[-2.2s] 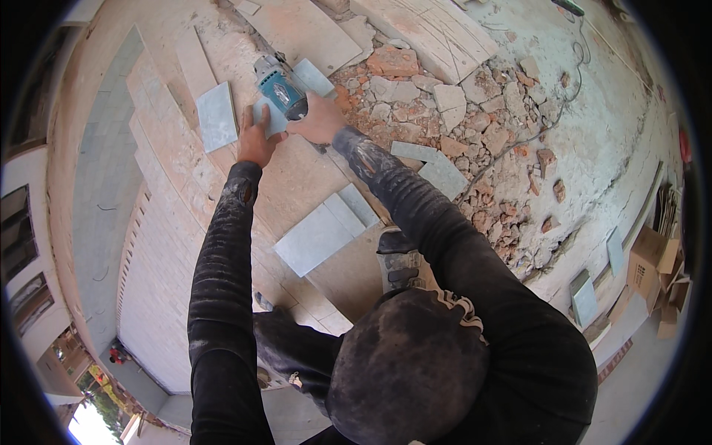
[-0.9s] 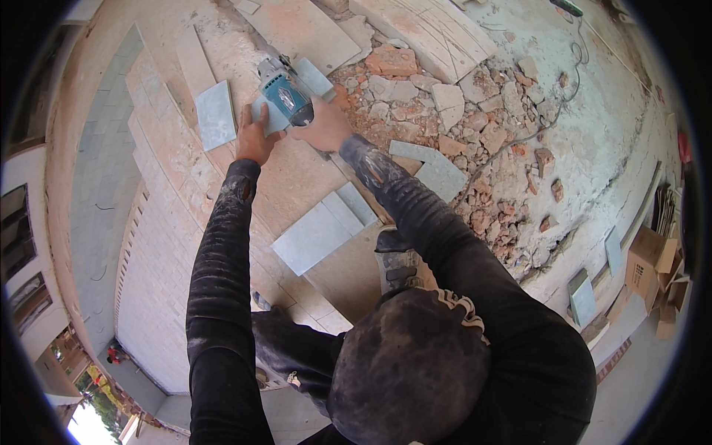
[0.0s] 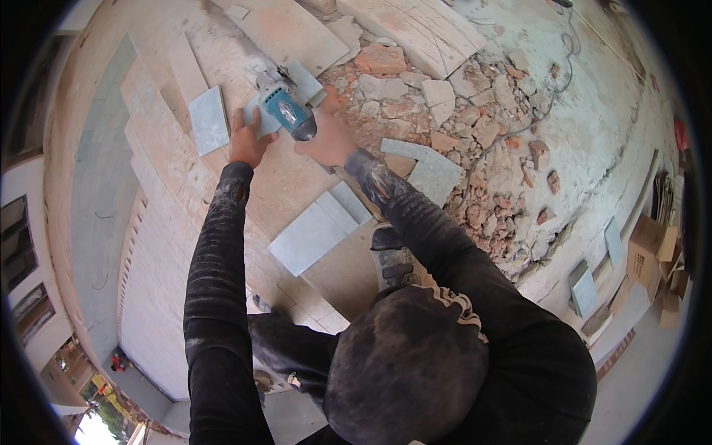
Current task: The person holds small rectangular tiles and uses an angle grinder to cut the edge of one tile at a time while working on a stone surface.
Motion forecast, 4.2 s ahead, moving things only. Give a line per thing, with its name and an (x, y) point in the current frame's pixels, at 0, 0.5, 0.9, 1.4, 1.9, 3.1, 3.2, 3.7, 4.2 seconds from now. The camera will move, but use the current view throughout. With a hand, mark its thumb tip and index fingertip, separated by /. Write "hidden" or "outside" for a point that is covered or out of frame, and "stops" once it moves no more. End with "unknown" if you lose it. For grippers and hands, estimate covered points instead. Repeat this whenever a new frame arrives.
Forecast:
teal angle grinder: (286, 110) (293, 117) (303, 126) (309, 133) (303, 124) (275, 96) stops
right hand: (299, 145)/(314, 122) (308, 155)/(321, 129) (316, 164)/(328, 130) (324, 170)/(336, 136) (316, 162)/(329, 134) (280, 135)/(303, 110) (279, 135)/(302, 110) (282, 132)/(305, 108) (289, 134)/(308, 113)

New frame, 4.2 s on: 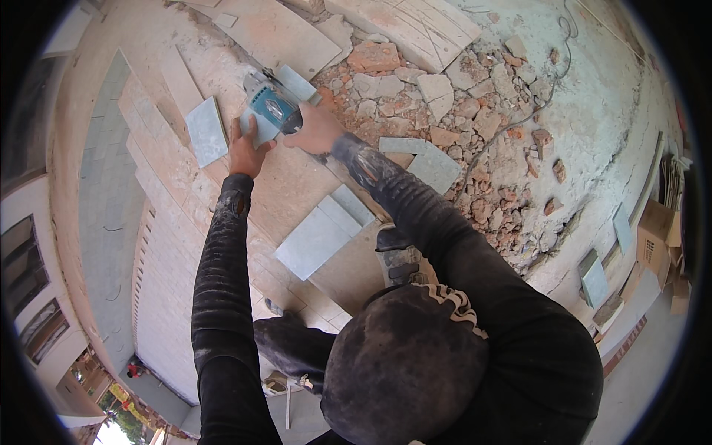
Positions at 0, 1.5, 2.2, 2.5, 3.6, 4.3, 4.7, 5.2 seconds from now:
teal angle grinder: (274, 106) (288, 117) (294, 123) (294, 122) (298, 126) (299, 128) (286, 115) (274, 106)
right hand: (288, 141)/(305, 117) (302, 153)/(315, 131) (308, 159)/(322, 134) (308, 159)/(321, 134) (312, 163)/(324, 137) (313, 163)/(325, 140) (300, 150)/(312, 130) (288, 141)/(304, 120)

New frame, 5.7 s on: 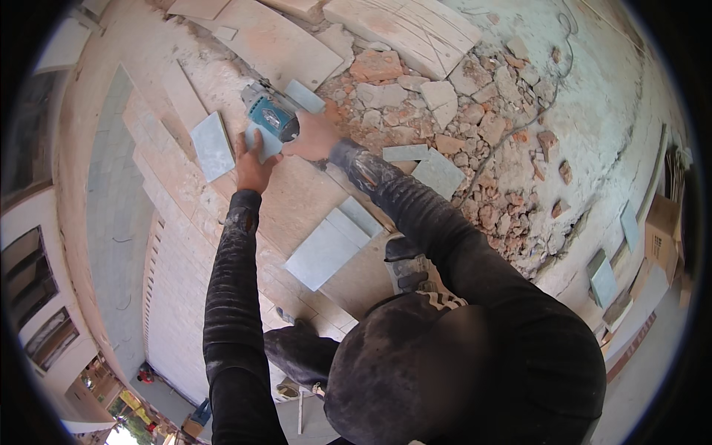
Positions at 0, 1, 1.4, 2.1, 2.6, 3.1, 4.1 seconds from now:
teal angle grinder: (271, 116) (322, 97) (365, 81) (367, 86) (383, 94) (392, 89) (298, 108)
light blue rectangular tile: (264, 139) (281, 119) (204, 149) (210, 141) (213, 148) stops
light blue rectangular tile: (327, 248) (327, 248) (327, 248) (327, 248) (332, 244) (304, 178) (280, 134)
left hand: (279, 157)/(257, 130) (286, 147)/(254, 109) (238, 145)/(194, 145) (229, 158)/(192, 146) (344, 271)/(309, 233) (312, 206)/(280, 168) (285, 164)/(261, 142)
right hand: (285, 150)/(301, 127) (336, 134)/(343, 114) (375, 127)/(380, 111) (371, 128)/(375, 112) (387, 133)/(390, 119) (396, 130)/(398, 116) (316, 152)/(329, 121)

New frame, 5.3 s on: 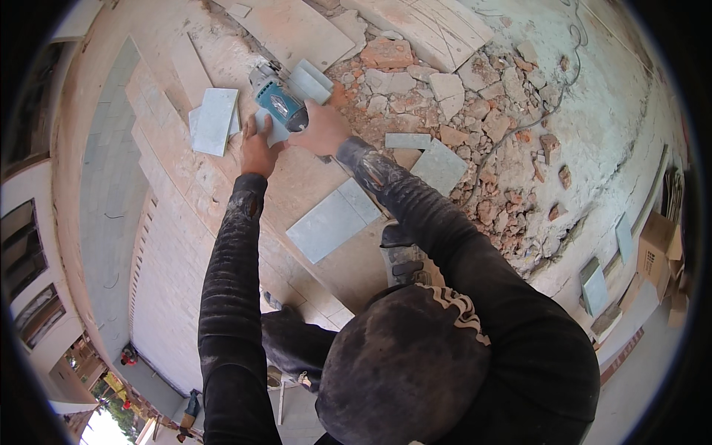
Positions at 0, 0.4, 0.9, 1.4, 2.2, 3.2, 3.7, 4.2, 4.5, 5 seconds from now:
teal angle grinder: (279, 101) (280, 102) (283, 104) (288, 108) (299, 117) (314, 134) (322, 142) (314, 131) (307, 124) (293, 110)
light blue rectangular tile: (275, 122) (275, 123) (276, 122) (276, 122) (278, 118) (281, 106) (283, 104) (280, 105) (277, 113) (277, 121)
right hand: (292, 141)/(310, 114) (292, 141)/(310, 114) (293, 141)/(311, 116) (299, 144)/(316, 122) (312, 155)/(325, 131) (329, 173)/(344, 147) (339, 179)/(350, 150) (330, 170)/(342, 145) (324, 161)/(334, 136) (308, 147)/(321, 126)

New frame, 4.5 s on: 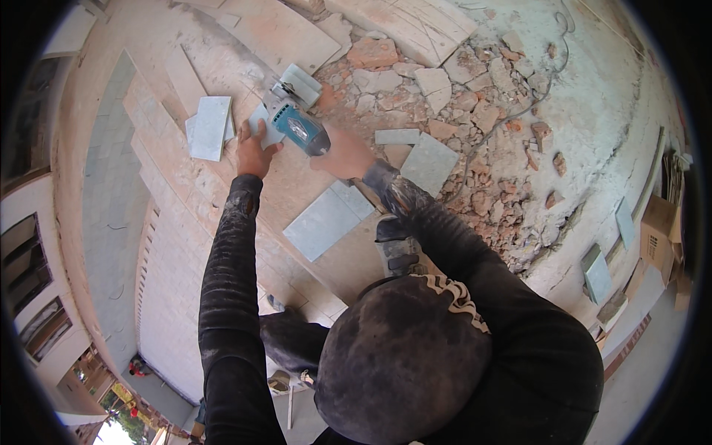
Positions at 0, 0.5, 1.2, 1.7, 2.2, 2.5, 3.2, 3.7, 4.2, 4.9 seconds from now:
teal angle grinder: (298, 126) (284, 113) (272, 104) (274, 103) (277, 106) (278, 109) (282, 112) (286, 114) (289, 119) (296, 123)
right hand: (315, 161)/(325, 136) (300, 148)/(312, 127) (284, 138)/(302, 117) (286, 141)/(304, 115) (287, 141)/(305, 116) (288, 142)/(306, 121) (291, 148)/(309, 124) (297, 150)/(313, 129) (303, 153)/(316, 131) (312, 159)/(320, 134)

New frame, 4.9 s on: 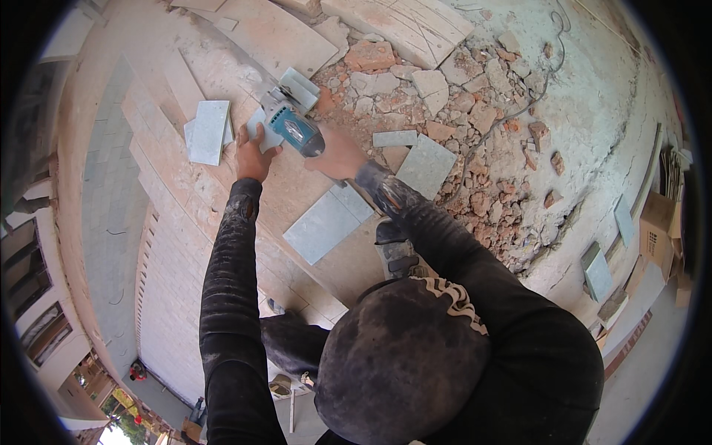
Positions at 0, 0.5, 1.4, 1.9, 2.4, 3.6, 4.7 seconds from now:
teal angle grinder: (294, 127) (297, 131) (300, 133) (303, 133) (300, 131) (296, 97) (385, 75)
light blue rectangular tile: (266, 123) (266, 121) (267, 118) (267, 118) (267, 118) (276, 116) (190, 131)
right hand: (310, 162)/(319, 137) (312, 167)/(326, 142) (316, 169)/(329, 148) (318, 170)/(329, 150) (315, 167)/(327, 145) (309, 139)/(324, 117) (389, 116)/(392, 100)

